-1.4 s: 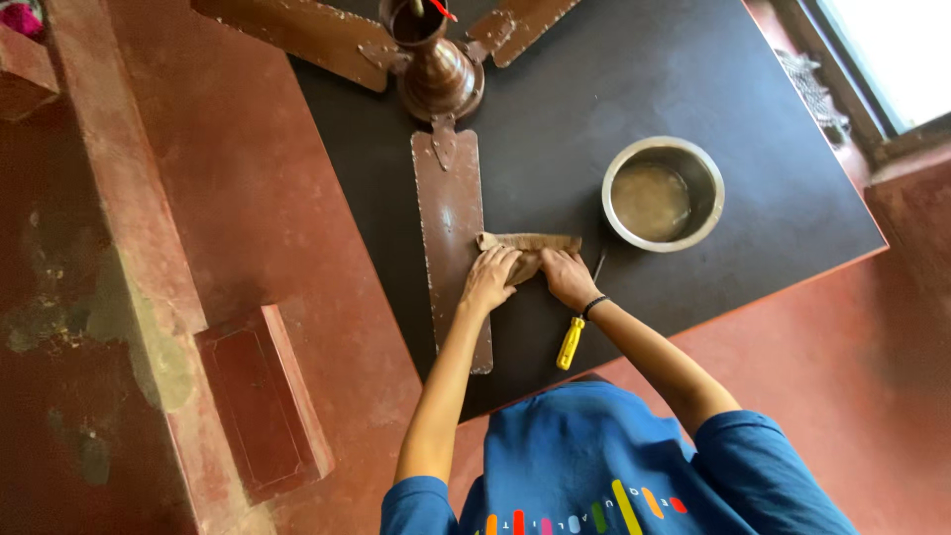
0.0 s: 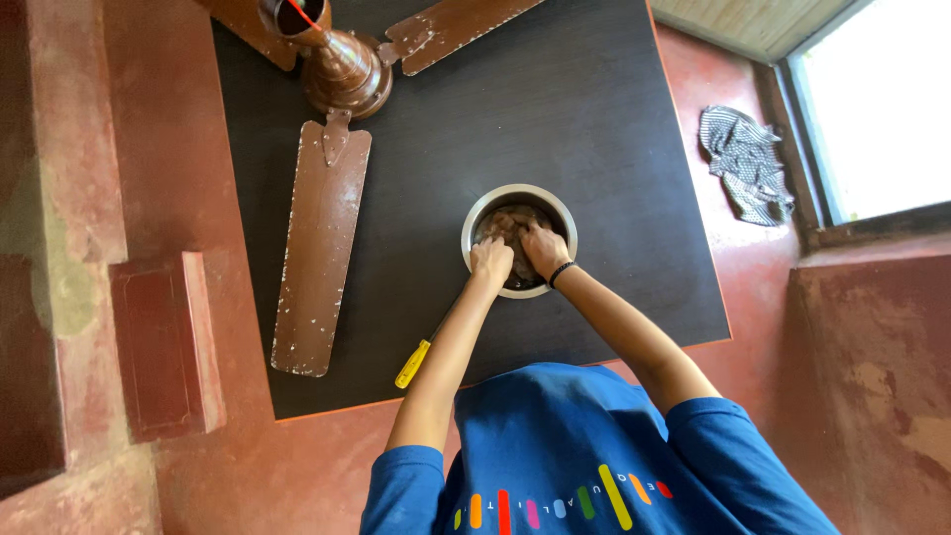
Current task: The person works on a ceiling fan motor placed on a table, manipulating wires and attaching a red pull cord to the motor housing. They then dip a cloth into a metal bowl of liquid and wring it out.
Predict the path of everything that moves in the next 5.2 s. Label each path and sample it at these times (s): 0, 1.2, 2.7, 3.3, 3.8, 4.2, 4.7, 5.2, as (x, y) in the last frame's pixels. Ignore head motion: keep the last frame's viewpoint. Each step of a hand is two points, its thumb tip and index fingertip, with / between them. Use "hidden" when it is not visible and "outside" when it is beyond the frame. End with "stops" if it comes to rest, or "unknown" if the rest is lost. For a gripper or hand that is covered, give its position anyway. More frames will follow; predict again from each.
brown cloth: (511, 232) (508, 232) (522, 234) (520, 224) (526, 226) (532, 228) (532, 238) (540, 249)
left hand: (500, 263)/(500, 260) (509, 259)/(508, 251) (528, 256)/(512, 209) (511, 220)/(509, 203) (515, 237)/(514, 201) (538, 240)/(520, 219) (532, 222)/(530, 236) (536, 245)/(552, 234)
right hand: (523, 237)/(522, 233) (526, 233)/(522, 226) (524, 237)/(523, 229) (546, 251)/(532, 208) (537, 242)/(540, 216) (535, 234)/(533, 216) (525, 253)/(532, 239) (528, 265)/(533, 264)

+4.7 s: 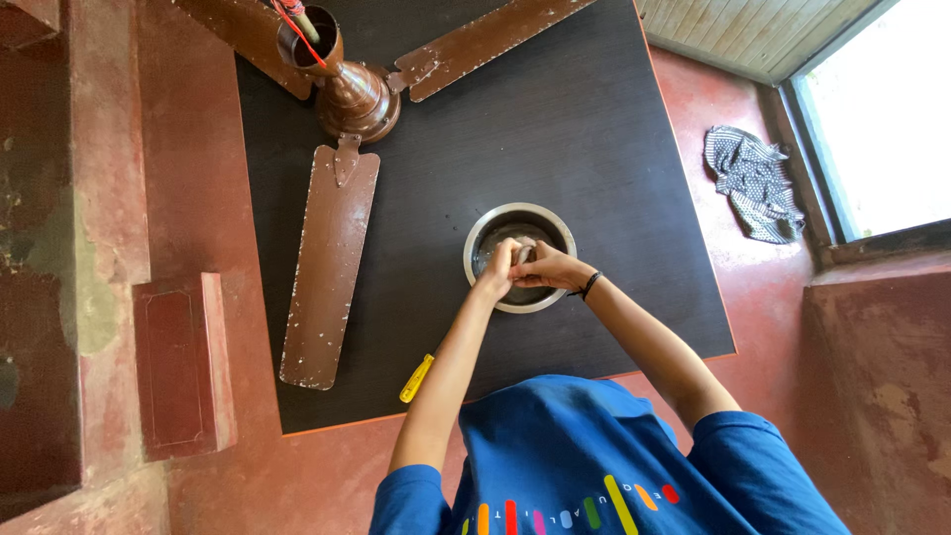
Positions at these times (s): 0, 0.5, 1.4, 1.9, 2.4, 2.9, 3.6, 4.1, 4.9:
brown cloth: (523, 253) (530, 264) (526, 272) (528, 257) (519, 252) (520, 256) (516, 254) (516, 260) (630, 269)
left hand: (522, 238)/(521, 251) (527, 260)/(541, 249) (518, 285)/(516, 274) (518, 256)/(532, 236) (506, 254)/(509, 245) (501, 259)/(506, 254) (503, 265)/(504, 261) (511, 273)/(507, 264) (528, 276)/(524, 277)
right hand: (516, 267)/(523, 254) (520, 280)/(525, 278) (526, 278)/(531, 274) (520, 271)/(530, 267) (511, 273)/(525, 268) (522, 260)/(529, 261) (523, 258)/(525, 252) (521, 258)/(524, 249) (615, 273)/(642, 252)

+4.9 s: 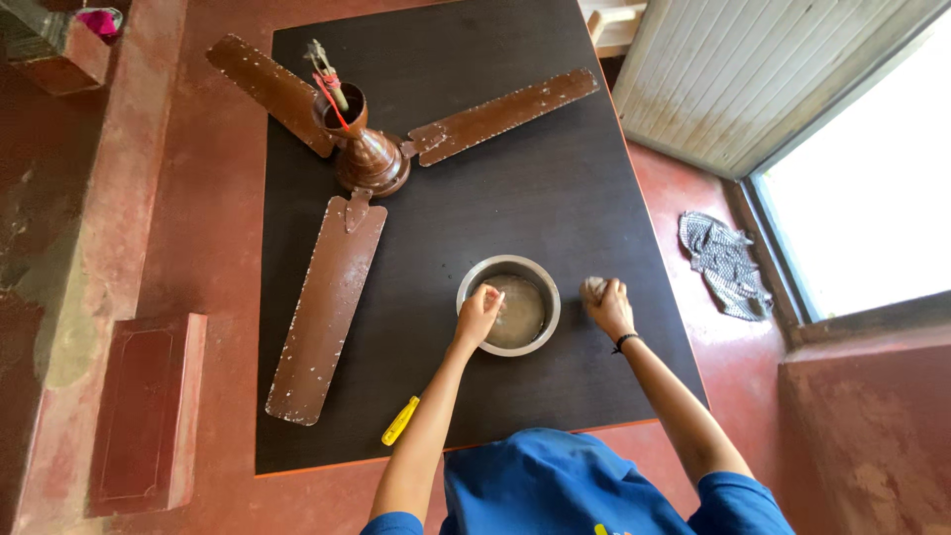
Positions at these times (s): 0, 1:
brown cloth: (596, 290) (601, 320)
left hand: (503, 295)/(499, 296) (460, 293)/(469, 303)
right hand: (583, 295)/(607, 276) (529, 318)/(529, 312)

